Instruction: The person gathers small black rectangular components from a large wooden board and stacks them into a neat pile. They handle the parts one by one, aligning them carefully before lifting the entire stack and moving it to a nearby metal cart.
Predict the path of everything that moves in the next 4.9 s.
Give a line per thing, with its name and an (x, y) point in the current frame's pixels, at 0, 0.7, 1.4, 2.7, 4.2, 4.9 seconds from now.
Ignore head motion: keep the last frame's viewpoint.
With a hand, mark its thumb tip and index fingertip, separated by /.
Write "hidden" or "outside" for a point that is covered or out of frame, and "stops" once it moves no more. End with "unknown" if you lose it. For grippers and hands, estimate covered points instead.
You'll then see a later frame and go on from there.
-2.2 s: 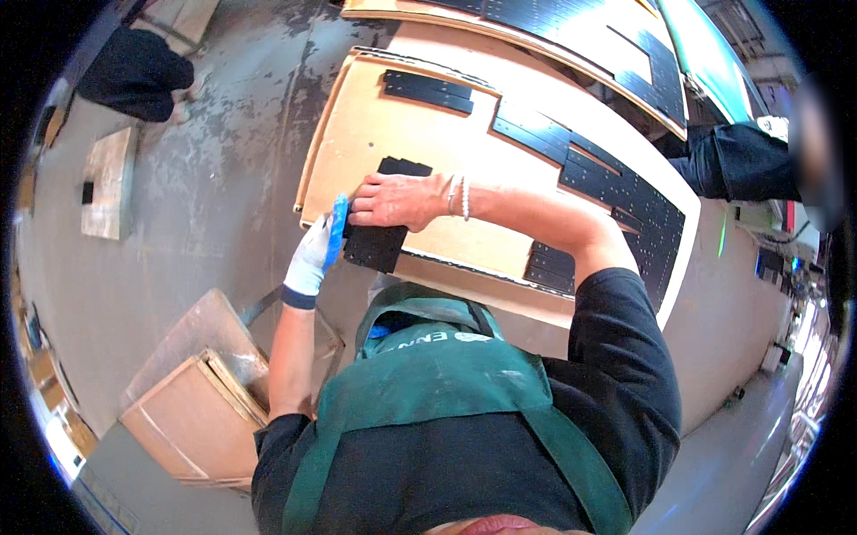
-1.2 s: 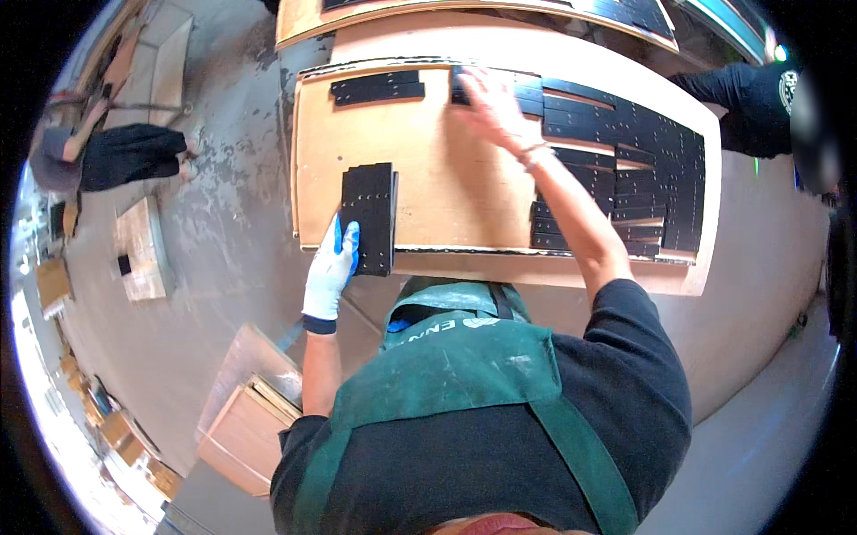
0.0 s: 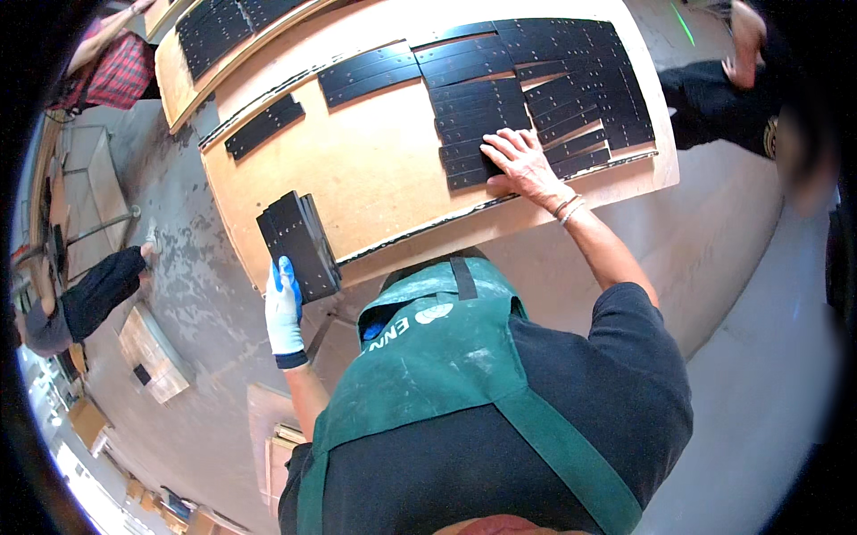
bunch of black strips: (475, 162) (475, 171) (471, 115) (358, 79) hidden hidden
left hand: (282, 261)/(282, 255) (282, 260)/(282, 255) (287, 262)/(288, 257) (289, 253)/(271, 238) (274, 262)/(287, 246) (269, 266)/(286, 253)
right hand: (495, 183)/(484, 147) (495, 189)/(473, 146) (493, 136)/(471, 91) (380, 92)/(350, 54) (314, 234)/(336, 216) (467, 106)/(465, 79)

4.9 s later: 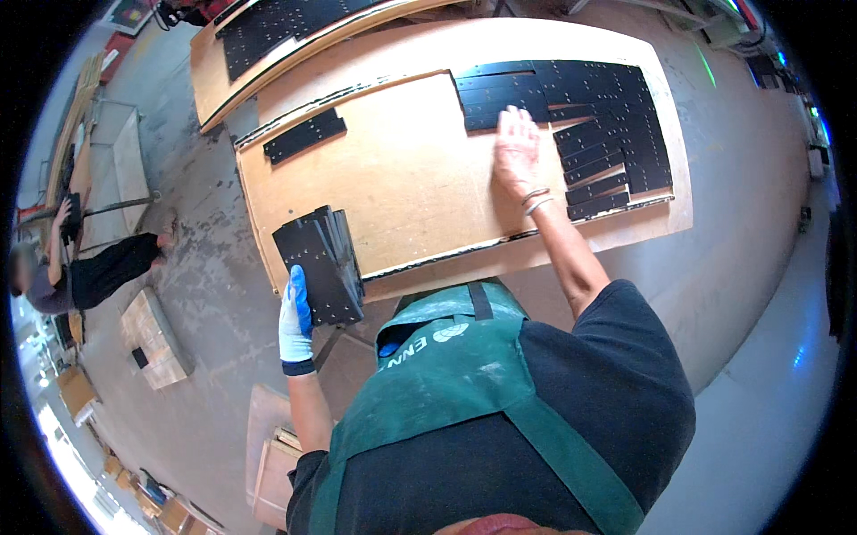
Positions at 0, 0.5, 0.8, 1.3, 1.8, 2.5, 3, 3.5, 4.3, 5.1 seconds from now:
stack of black strips: (320, 265) (325, 268) (332, 266) (328, 266) (324, 283) (322, 273) (322, 268) (357, 254) (390, 242) (384, 244)
single black strip: (503, 123) (327, 166) hidden hidden hidden hidden hidden hidden hidden hidden
bunch of black strips: (304, 136) (304, 136) (298, 141) (336, 157) (295, 217) hidden hidden hidden hidden hidden
bunch of black strips: (501, 99) (501, 99) (501, 99) (501, 99) (501, 99) (501, 99) (501, 99) (501, 99) (501, 99) (483, 106)
left hand: (294, 271)/(311, 261) (301, 271)/(315, 266) (305, 275)/(316, 264) (311, 264)/(294, 247) (275, 274)/(289, 250) (289, 242)/(285, 218) (279, 263)/(313, 248) (325, 250)/(357, 237) (375, 243)/(379, 232) (368, 245)/(367, 235)
right hand: (501, 141)/(501, 115) (351, 172)/(341, 164) (312, 152)/(301, 132) (350, 171)/(350, 136) (334, 255)/(286, 274) (299, 217)/(291, 204) (341, 248)/(359, 235) (371, 237)/(384, 229) (466, 185)/(487, 138) (487, 126)/(479, 89)

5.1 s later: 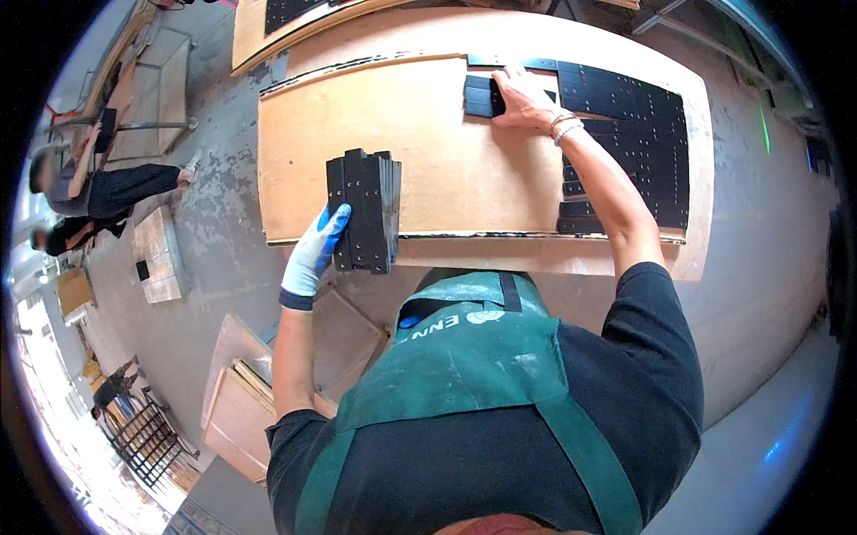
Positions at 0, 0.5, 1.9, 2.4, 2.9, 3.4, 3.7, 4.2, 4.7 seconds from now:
bunch of black strips: (498, 98) (486, 115) hidden hidden hidden hidden hidden hidden hidden
bunch of black strips: (580, 211) (580, 211) (588, 195) (583, 204) (557, 184) (425, 196) (421, 210) (420, 215) (423, 203)
right hand: (499, 119)/(499, 81) (485, 134)/(484, 98) (594, 210)/(589, 169) (580, 223)/(577, 181) (563, 210)/(564, 160) (415, 216)/(451, 185) (424, 213)/(447, 197) (413, 266)/(420, 189) (403, 265)/(410, 210)

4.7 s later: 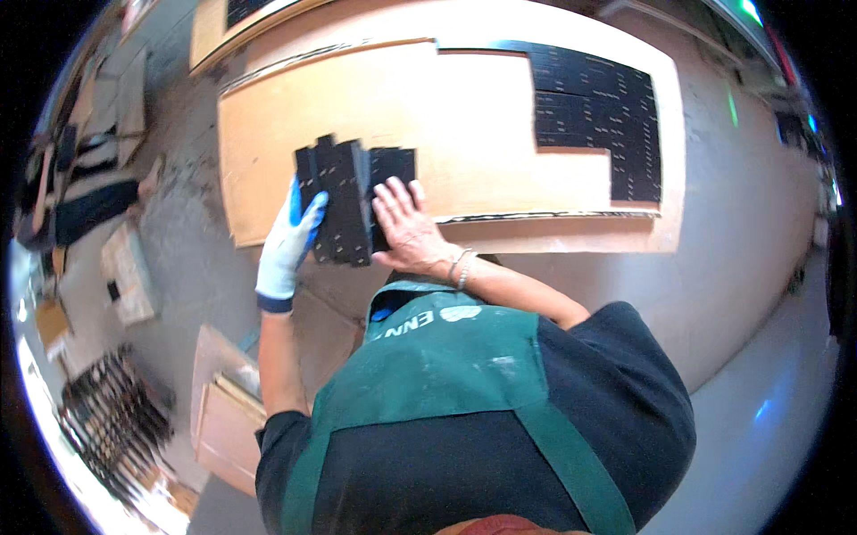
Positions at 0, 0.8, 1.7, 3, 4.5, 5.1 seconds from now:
bunch of black strips: (572, 123) (560, 133) (558, 94) (396, 195) stops
left hand: (315, 198)/(311, 181) (300, 201)/(305, 190) (297, 210)/(301, 199) (322, 208)/(315, 184) (309, 207)/(308, 193) (309, 203)/(305, 193)
right hand: (378, 256)/(381, 199) (573, 139)/(569, 116) (571, 116)/(562, 76) (382, 197)/(410, 177) (412, 280)/(389, 271) (566, 73)/(558, 54)

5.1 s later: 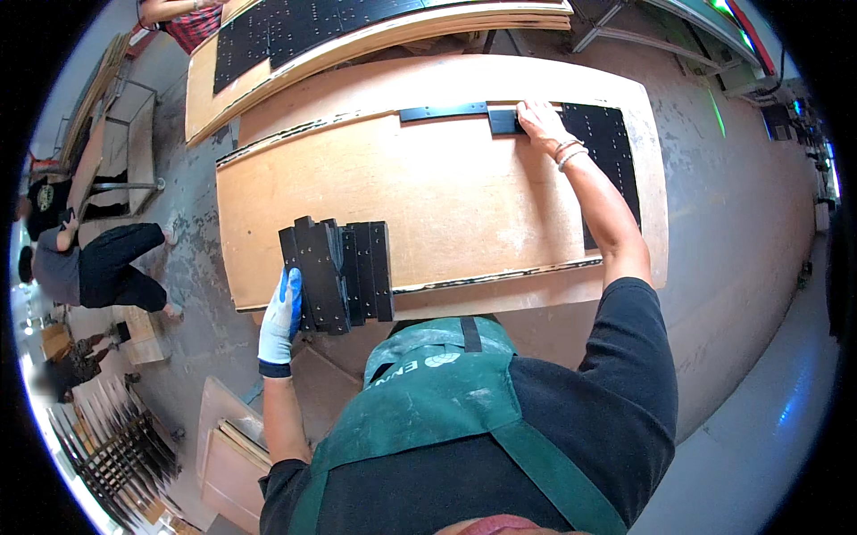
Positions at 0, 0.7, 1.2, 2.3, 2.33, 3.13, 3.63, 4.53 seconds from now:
bunch of black strips: (517, 122) (430, 126) (429, 199) (369, 273) stops
bunch of black strips: (621, 207) (621, 207) (621, 207) (621, 207) (621, 207) (584, 232) (588, 233) (588, 199)
right hand: (532, 123)/(522, 105) (455, 138)/(440, 104) (427, 223)/(447, 184) (539, 255)/(537, 232) (564, 252)/(561, 228) (576, 242)/(577, 222) (601, 248)/(598, 219) (600, 219)/(603, 186)

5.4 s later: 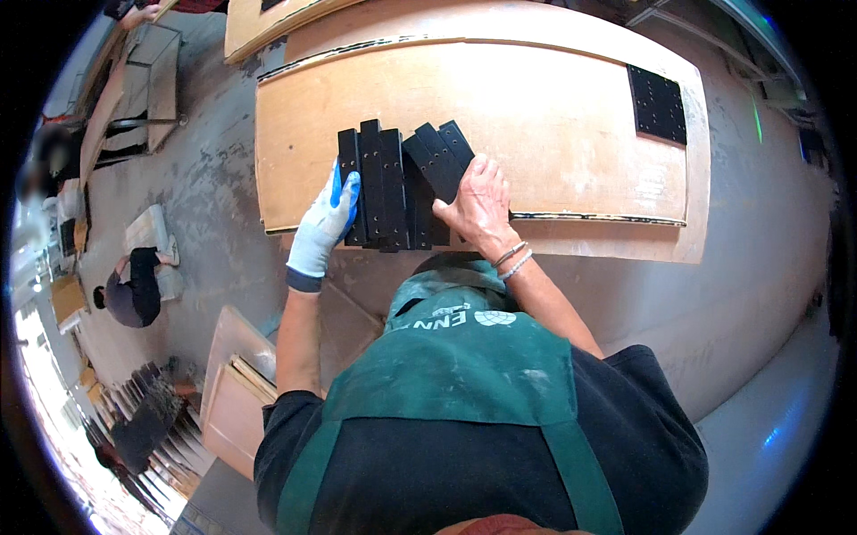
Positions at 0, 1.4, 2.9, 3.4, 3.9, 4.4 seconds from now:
stack of black strips: (372, 186) (346, 191) (342, 198) (350, 203) (362, 190) (372, 186)
bunch of black strips: (449, 167) (421, 195) (421, 195) (421, 195) (421, 195) hidden
bunch of black strips: (657, 104) (657, 104) (651, 86) (638, 118) (486, 167) (435, 175)
left hand: (354, 186)/(340, 160) (316, 200)/(317, 187) (310, 198)/(317, 190) (325, 195)/(331, 188) (337, 182)/(345, 173) (346, 177)/(347, 165)
right hand: (442, 203)/(476, 168) (577, 172)/(570, 147) (650, 100)/(649, 70) (636, 133)/(645, 109) (479, 191)/(502, 158) (414, 197)/(454, 170)

